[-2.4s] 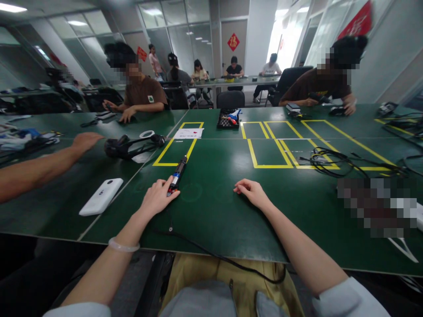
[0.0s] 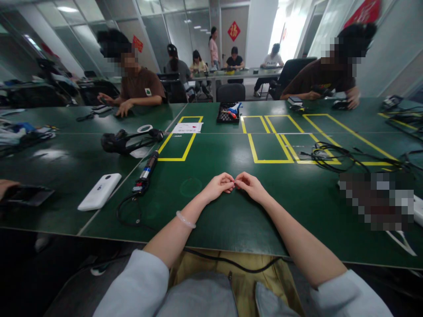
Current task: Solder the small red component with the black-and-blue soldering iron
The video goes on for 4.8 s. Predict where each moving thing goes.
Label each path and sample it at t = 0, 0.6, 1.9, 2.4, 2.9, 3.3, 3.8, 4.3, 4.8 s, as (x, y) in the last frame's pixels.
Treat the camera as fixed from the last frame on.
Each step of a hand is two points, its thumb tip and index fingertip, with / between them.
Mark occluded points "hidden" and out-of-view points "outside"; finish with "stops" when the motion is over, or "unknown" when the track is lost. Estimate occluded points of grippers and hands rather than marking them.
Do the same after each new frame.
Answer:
black-and-blue soldering iron: (146, 173) (146, 173) hidden (192, 167) (229, 168) (230, 169) (229, 166) (189, 168) (144, 171)
small red component: (235, 183) (234, 184) (232, 185) (232, 184) (235, 182) (232, 182) (232, 181) (185, 184) (141, 185)

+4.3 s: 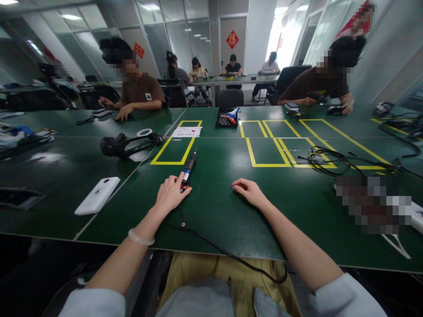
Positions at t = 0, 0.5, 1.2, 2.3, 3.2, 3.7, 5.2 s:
black-and-blue soldering iron: (188, 172) (144, 174) (141, 176) (141, 176) (141, 176) (141, 176) (214, 169)
small red component: (184, 188) (140, 189) (183, 178) (231, 186) stops
left hand: (190, 187)/(184, 173) (146, 188)/(138, 178) (183, 174)/(184, 174) (232, 187)/(230, 186) (232, 191)/(229, 186) (209, 185)/(210, 181) (217, 189)/(211, 173)

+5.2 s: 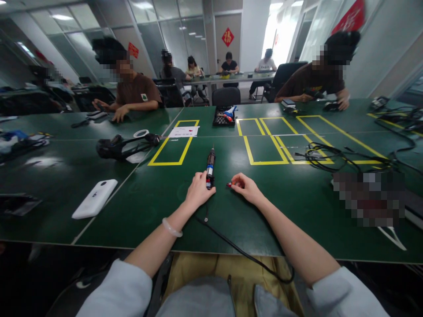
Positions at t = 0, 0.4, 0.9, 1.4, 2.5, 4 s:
black-and-blue soldering iron: (210, 169) (227, 169) (227, 169) (226, 168) (139, 173) (136, 178)
small red component: (229, 186) (231, 184) (228, 184) (228, 183) (137, 188) (228, 184)
left hand: (214, 188)/(209, 173) (229, 190)/(225, 173) (232, 187)/(225, 171) (232, 184)/(223, 169) (143, 187)/(132, 180) (227, 180)/(229, 185)

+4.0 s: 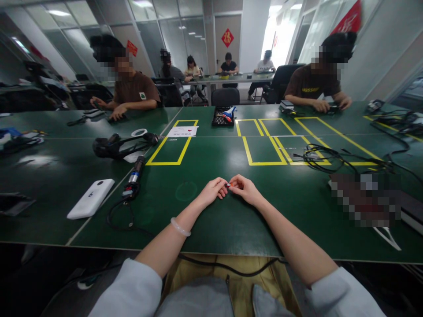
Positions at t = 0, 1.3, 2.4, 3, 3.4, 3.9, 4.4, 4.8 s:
black-and-blue soldering iron: (134, 177) (134, 177) (134, 177) (138, 176) (140, 176) (196, 170) (225, 171) (226, 171)
left hand: (226, 181)/(227, 186) (230, 190)/(227, 186) (199, 179)/(199, 172) unknown

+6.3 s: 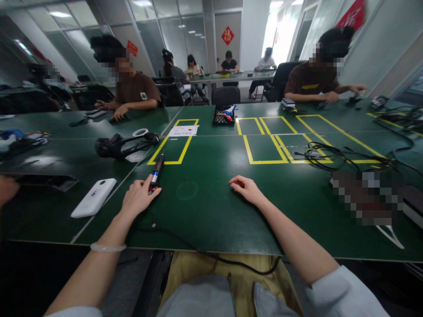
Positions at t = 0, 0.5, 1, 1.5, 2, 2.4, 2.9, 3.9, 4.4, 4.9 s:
black-and-blue soldering iron: (156, 173) (138, 175) (137, 178) (137, 178) (137, 178) (137, 178) (137, 178) (141, 176) (143, 176) (206, 171)
small red component: (153, 188) (137, 190) (197, 174) (227, 184) stops
left hand: (160, 188)/(152, 176) (140, 191)/(133, 186) (197, 176)/(198, 174) (228, 181)/(230, 175) (230, 186)/(227, 185) stops

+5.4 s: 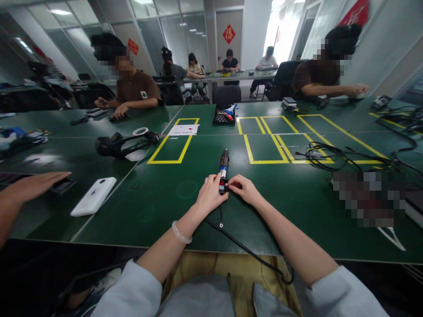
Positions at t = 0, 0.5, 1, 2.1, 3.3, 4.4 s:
black-and-blue soldering iron: (223, 171) (223, 169) (197, 172) (141, 173) (138, 177) (138, 177)
small red component: (227, 185) (226, 184) (194, 189) (139, 189) (228, 183) (228, 184)
left hand: (227, 193)/(223, 174) (229, 186)/(222, 170) (199, 190)/(193, 174) (142, 189)/(135, 188) (228, 181)/(228, 182) (230, 186)/(227, 184)

